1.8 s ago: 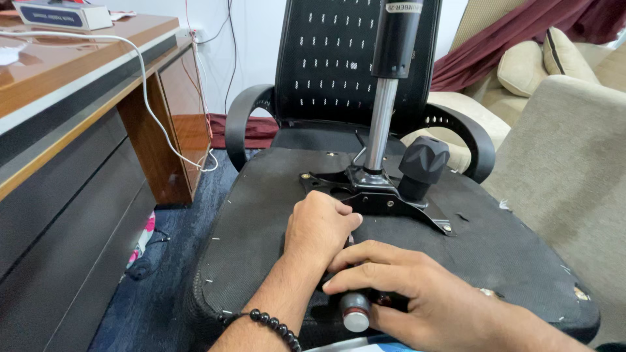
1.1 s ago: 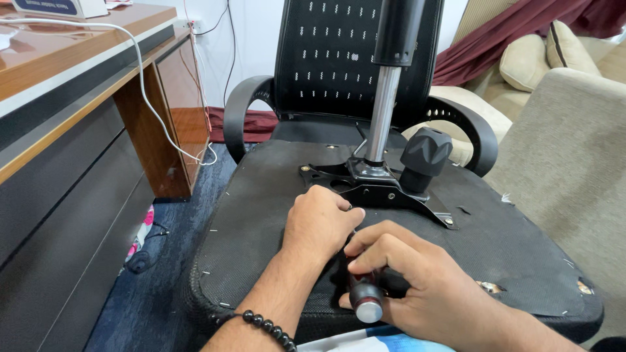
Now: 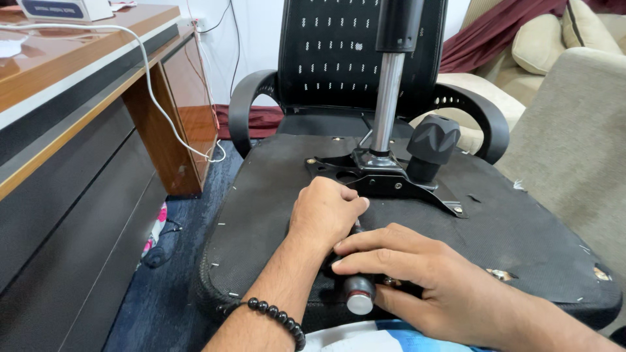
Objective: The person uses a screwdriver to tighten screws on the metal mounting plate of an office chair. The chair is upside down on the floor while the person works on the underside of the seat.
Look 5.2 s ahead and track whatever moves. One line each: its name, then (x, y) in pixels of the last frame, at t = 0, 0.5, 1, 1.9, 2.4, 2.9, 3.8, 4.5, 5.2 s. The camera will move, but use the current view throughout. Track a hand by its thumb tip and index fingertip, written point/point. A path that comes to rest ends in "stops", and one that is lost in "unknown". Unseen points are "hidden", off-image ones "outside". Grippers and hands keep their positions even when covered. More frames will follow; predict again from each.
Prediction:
black and red screwdriver: (358, 272) (370, 266) (361, 274) (361, 265) (370, 270) (370, 263) (376, 272) (425, 241) (431, 223)
left hand: (362, 202)/(360, 203) (367, 205)/(359, 201) (367, 202)/(360, 201) (362, 198)/(360, 204) (362, 202)/(357, 205) (365, 201)/(361, 208) (351, 197)/(354, 210) (353, 198)/(355, 219) (319, 191)/(317, 187)
right hand: (375, 300)/(338, 271) (361, 294)/(371, 260) (373, 298)/(353, 269) (385, 299)/(346, 264) (372, 297)/(362, 260) (373, 298)/(375, 268) (368, 306)/(363, 277) (430, 257)/(432, 240) (440, 237)/(458, 210)

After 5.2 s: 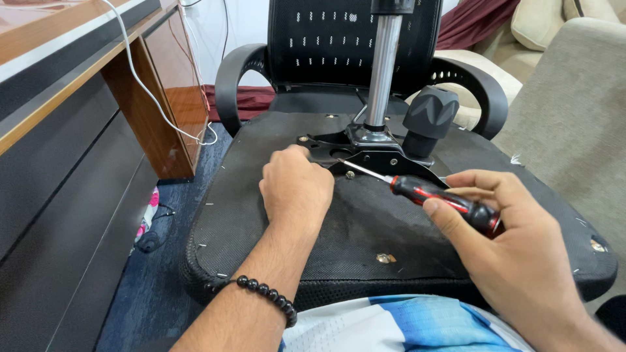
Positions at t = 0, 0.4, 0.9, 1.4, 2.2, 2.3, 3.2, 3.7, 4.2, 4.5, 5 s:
black and red screwdriver: (425, 195) (421, 119) (357, 134) (392, 136) (392, 139) (394, 139) (401, 139) (400, 139) (370, 161) (384, 158) (383, 147)
left hand: (310, 167)/(309, 164) (322, 164)/(312, 149) (334, 161)/(331, 175) (340, 164)/(337, 163) (344, 168)/(335, 165) (343, 168)/(337, 166) (348, 165)/(342, 162) (348, 164)/(339, 161) (336, 172)/(329, 165) (342, 167)/(325, 150) (348, 166)/(341, 167)
right hand: (434, 208)/(454, 180) (430, 125)/(463, 99) (347, 148)/(369, 92) (403, 120)/(403, 130) (404, 123)/(398, 136) (405, 123)/(398, 136) (412, 127)/(406, 138) (413, 126)/(406, 136) (353, 181)/(360, 152) (361, 169)/(373, 148) (386, 158)/(385, 126)

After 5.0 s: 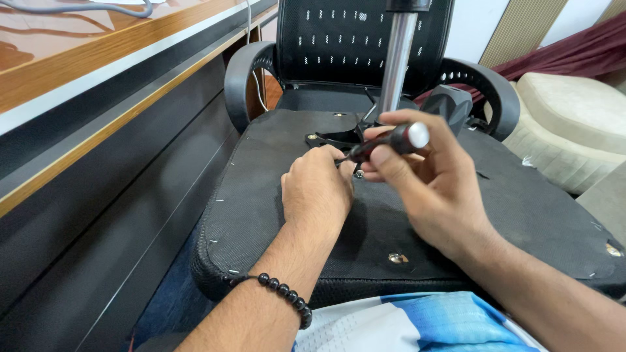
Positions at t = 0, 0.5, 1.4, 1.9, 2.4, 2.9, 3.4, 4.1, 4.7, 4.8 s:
black and red screwdriver: (381, 147) (391, 136) (390, 138) (389, 140) (384, 146) (388, 142) (390, 144) (386, 149) (374, 155) (385, 152)
left hand: (350, 166)/(343, 167) (351, 160)/(341, 157) (350, 164)/(340, 160) (351, 161)/(342, 159) (350, 164)/(344, 161) (352, 162)/(340, 174) (349, 160)/(341, 163) (350, 164)/(344, 169) (348, 168)/(347, 179) (349, 168)/(345, 174)
right hand: (384, 158)/(385, 125) (405, 142)/(413, 109) (416, 142)/(422, 95) (411, 142)/(420, 100) (388, 150)/(399, 123) (387, 142)/(392, 130) (393, 144)/(396, 122) (381, 153)/(400, 150) (370, 167)/(391, 159) (379, 153)/(402, 160)

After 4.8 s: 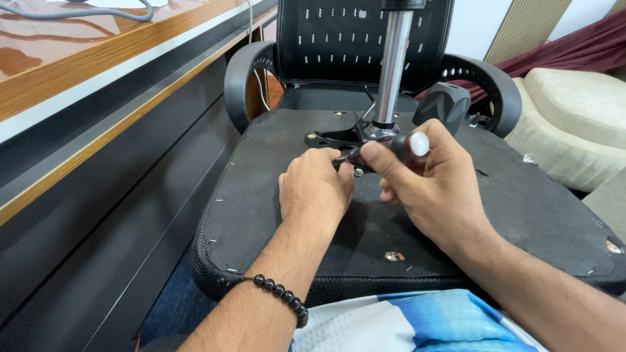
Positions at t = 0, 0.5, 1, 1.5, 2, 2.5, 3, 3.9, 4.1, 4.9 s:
left hand: (346, 167)/(343, 172) (344, 164)/(345, 174) (345, 165)/(344, 172) (347, 162)/(346, 166) (345, 165)/(346, 168) (342, 163)/(342, 169) (344, 162)/(344, 167) (354, 163)/(343, 157) stops
right hand: (374, 152)/(398, 158) (375, 151)/(395, 149) (376, 160)/(384, 145) (380, 148)/(395, 144) (374, 147)/(394, 157) (372, 161)/(381, 141) (381, 159)/(382, 134) (401, 137)/(403, 131) (400, 148)/(394, 116) (400, 133)/(413, 136)

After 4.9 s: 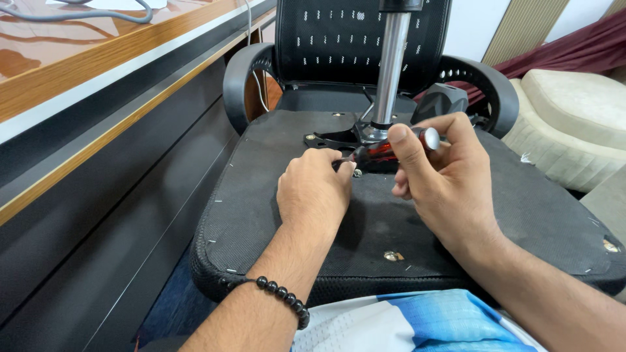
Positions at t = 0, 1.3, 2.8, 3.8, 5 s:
black and red screwdriver: (387, 150) (373, 151) (382, 152) (381, 152) (393, 147)
left hand: (350, 163)/(341, 160) (344, 165)/(342, 167) (348, 167)/(344, 176) (345, 163)/(343, 176) (353, 165)/(345, 171)
right hand: (398, 133)/(411, 137) (382, 153)/(400, 148) (380, 150)/(407, 151) (383, 144)/(394, 131) (405, 129)/(412, 148)

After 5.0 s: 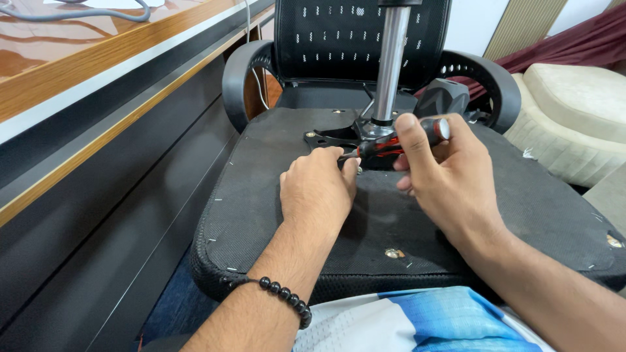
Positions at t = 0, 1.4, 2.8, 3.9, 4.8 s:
right hand: (405, 125)/(413, 144) (409, 139)/(415, 103) (398, 133)/(409, 125) (405, 127)/(410, 113) (397, 138)/(400, 113)

